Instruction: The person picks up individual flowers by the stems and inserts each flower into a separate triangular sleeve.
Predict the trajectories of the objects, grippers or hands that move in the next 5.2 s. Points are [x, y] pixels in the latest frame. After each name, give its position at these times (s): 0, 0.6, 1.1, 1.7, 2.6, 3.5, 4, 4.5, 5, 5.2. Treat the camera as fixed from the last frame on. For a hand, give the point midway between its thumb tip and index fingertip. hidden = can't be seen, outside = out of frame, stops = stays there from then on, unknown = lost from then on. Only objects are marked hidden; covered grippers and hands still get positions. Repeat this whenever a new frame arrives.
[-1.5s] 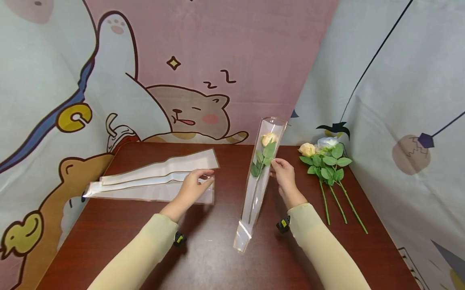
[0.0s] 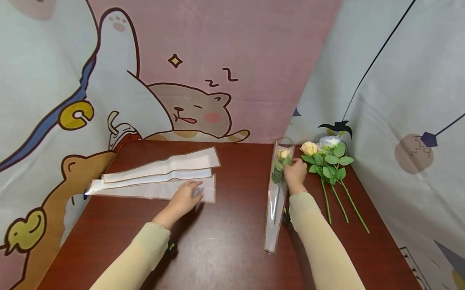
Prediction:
clear triangular flower sleeve: [157, 190] [157, 190] [157, 190] [157, 190] [161, 191] [167, 196] stops
left hand: [205, 189] [209, 190] [209, 192] [208, 191] [214, 186] [219, 188] stops
right hand: [292, 164] [232, 180] [224, 182] [221, 181] [216, 186] [222, 187] [222, 190] stops

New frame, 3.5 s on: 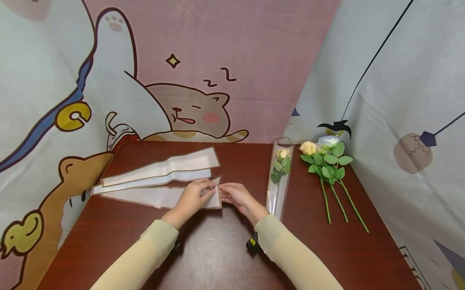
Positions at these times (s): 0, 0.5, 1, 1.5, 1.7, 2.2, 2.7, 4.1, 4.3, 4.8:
right hand: [220, 188] [221, 191] [221, 191] [222, 191] [222, 192] [221, 193] [221, 195] [226, 199] [235, 192] [294, 178]

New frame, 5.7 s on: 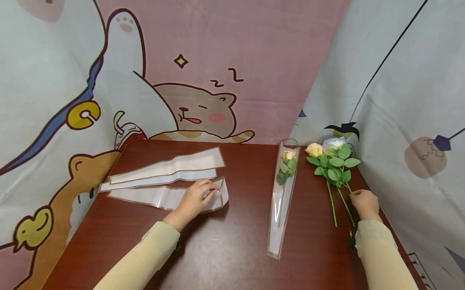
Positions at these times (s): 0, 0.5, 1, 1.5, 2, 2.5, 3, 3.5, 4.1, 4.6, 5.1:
pale blue rose with leafy stem: [344, 174] [348, 163] [349, 150] [348, 152] [323, 156] [307, 168] [289, 175] [278, 182] [271, 182] [267, 181] [263, 182]
left hand: [220, 191] [220, 191] [220, 191] [220, 191] [220, 191] [221, 190] [221, 188] [224, 188] [227, 188] stops
right hand: [358, 196] [357, 185] [353, 173] [334, 167] [306, 167] [283, 170] [263, 179] [254, 184] [250, 185] stops

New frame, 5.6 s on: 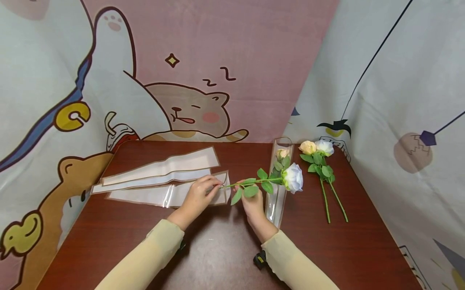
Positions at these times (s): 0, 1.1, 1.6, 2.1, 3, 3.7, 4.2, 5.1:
pale blue rose with leafy stem: [251, 183] [247, 186] [243, 188] stops
right hand: [239, 186] [236, 187] [239, 182] [240, 184] [244, 184] [250, 182] [258, 181] [261, 180]

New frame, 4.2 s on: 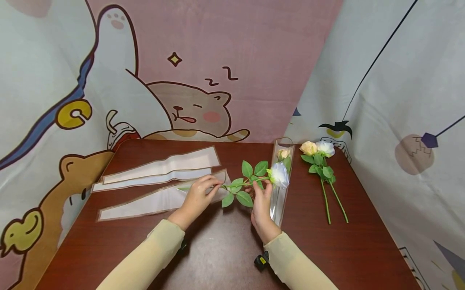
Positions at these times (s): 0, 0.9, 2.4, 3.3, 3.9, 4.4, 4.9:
pale blue rose with leafy stem: [240, 184] [242, 185] [247, 179] [246, 180] [239, 182] [232, 187] [230, 189]
right hand: [260, 181] [262, 180] [268, 170] [267, 170] [260, 174] [254, 179] [252, 180]

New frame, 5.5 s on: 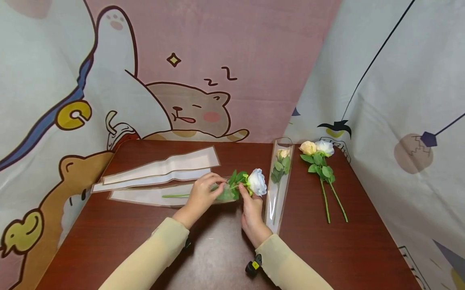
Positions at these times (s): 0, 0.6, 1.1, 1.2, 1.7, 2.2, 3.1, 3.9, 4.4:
pale blue rose with leafy stem: [223, 191] [217, 193] [221, 192] [219, 192] [220, 191] [220, 190] [214, 190] [211, 190] [210, 189]

